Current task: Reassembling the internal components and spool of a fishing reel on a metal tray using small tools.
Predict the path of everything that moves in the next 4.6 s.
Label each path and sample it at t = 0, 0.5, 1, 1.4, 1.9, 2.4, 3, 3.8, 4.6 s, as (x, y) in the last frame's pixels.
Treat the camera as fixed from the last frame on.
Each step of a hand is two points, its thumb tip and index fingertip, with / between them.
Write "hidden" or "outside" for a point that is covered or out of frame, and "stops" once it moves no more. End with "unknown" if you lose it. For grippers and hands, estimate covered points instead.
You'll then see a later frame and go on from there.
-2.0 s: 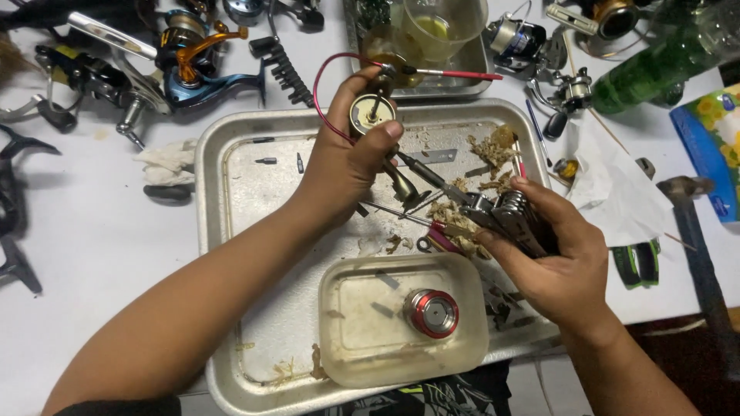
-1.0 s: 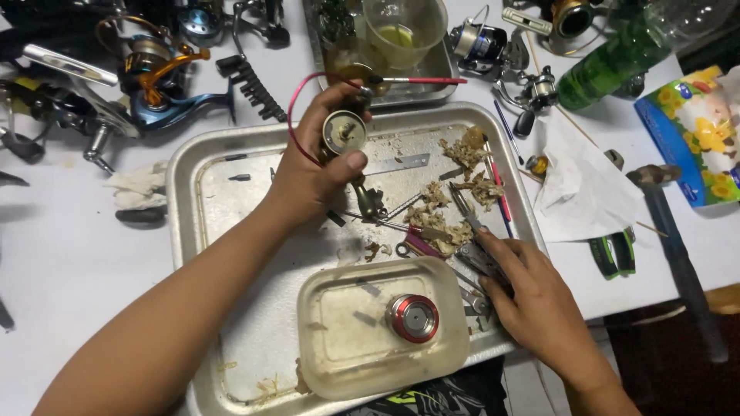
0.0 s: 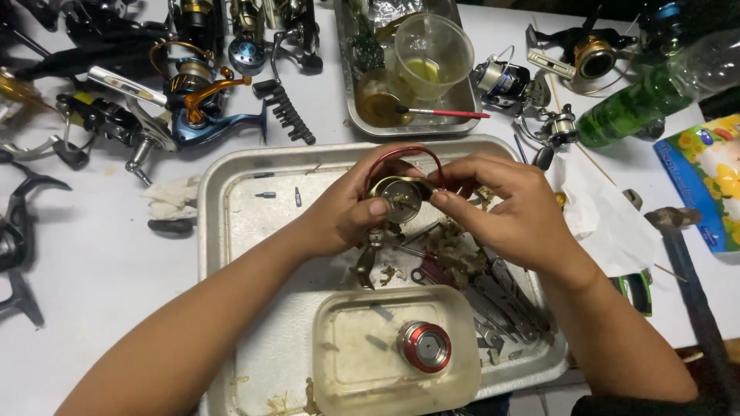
bronze spinning reel with red bail: (398, 202) (398, 203) (403, 198) (409, 187) (377, 168) (360, 157) (368, 165) (394, 191) (395, 189)
long screwdriver with red-collared clear handle: (423, 255) (423, 255) (423, 255) (423, 255) (423, 255) (425, 255) (497, 216) (530, 129) (516, 134)
left hand: (391, 204)/(420, 150) (383, 175)/(426, 166) (387, 167)/(425, 161) (414, 224)/(423, 161) (408, 194)/(405, 146) (400, 176)/(384, 123) (407, 185)/(397, 135) (422, 217)/(423, 173) (424, 216)/(423, 170)
right hand: (432, 200)/(433, 180) (433, 204)/(432, 190) (437, 191)/(433, 184) (446, 169)/(442, 169) (553, 141)/(536, 151) (456, 269)/(447, 253) (526, 213)/(517, 196) (595, 121)/(552, 108) (573, 121)/(540, 117)

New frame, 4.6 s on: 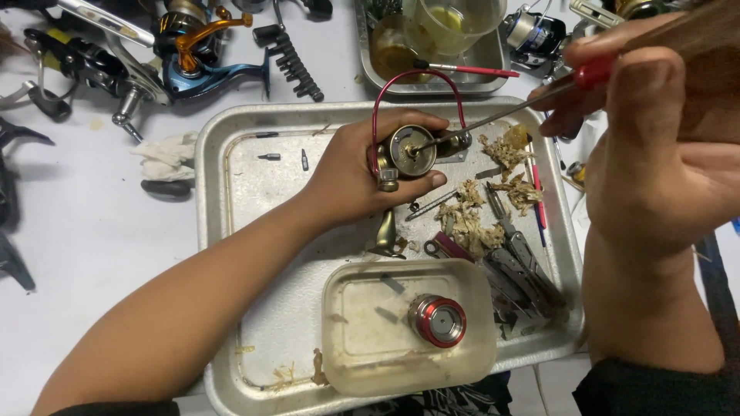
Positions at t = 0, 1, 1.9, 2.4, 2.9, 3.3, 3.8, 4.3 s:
bronze spinning reel with red bail: (410, 153) (421, 177) (407, 155) (400, 143) (395, 146) (394, 153) (398, 164) (396, 160)
long screwdriver with red-collared clear handle: (569, 84) (574, 109) (565, 75) (562, 74) (554, 85) (548, 93) (538, 105) (540, 107)
left hand: (442, 184)/(443, 132) (443, 207)/(454, 160) (433, 185)/(441, 145) (425, 172)/(431, 132) (413, 176)/(420, 138) (414, 180)/(406, 166) (409, 194)/(385, 181) (409, 191)/(386, 180)
right hand: (651, 64)/(597, 65) (643, 77)/(627, 76) (691, 1)/outside (683, 51)/outside (615, 47)/(622, 27) (586, 57)/(578, 56) (573, 59)/(574, 36) (564, 97)/(572, 50)

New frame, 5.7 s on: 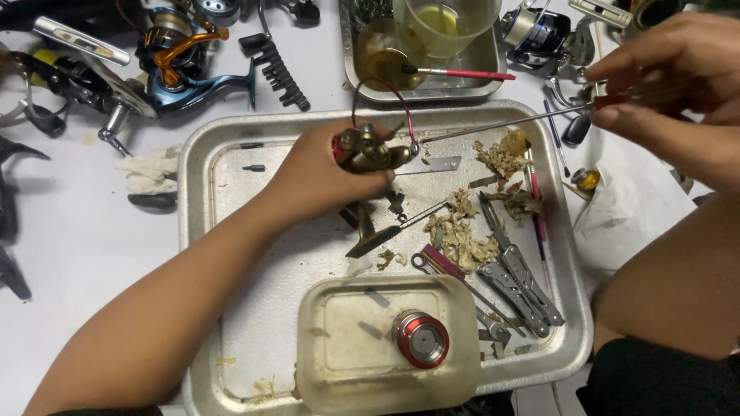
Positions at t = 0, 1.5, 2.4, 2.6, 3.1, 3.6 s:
bronze spinning reel with red bail: (369, 154) (335, 130) (359, 288) (358, 289) (314, 282) (353, 129)
long screwdriver with red-collared clear handle: (584, 107) (544, 106) (563, 80) (564, 87) (595, 78) (543, 171)
left hand: (387, 186)/(388, 148) (370, 152)/(372, 121) (379, 327)/(388, 310) (377, 330)/(388, 310) (346, 336)/(373, 287) (378, 165)/(369, 111)
right hand: (595, 112)/(597, 69) (549, 115)/(547, 79) (633, 105)/(620, 97) (579, 97)/(573, 101) (617, 83)/(627, 50) (558, 182)/(539, 162)

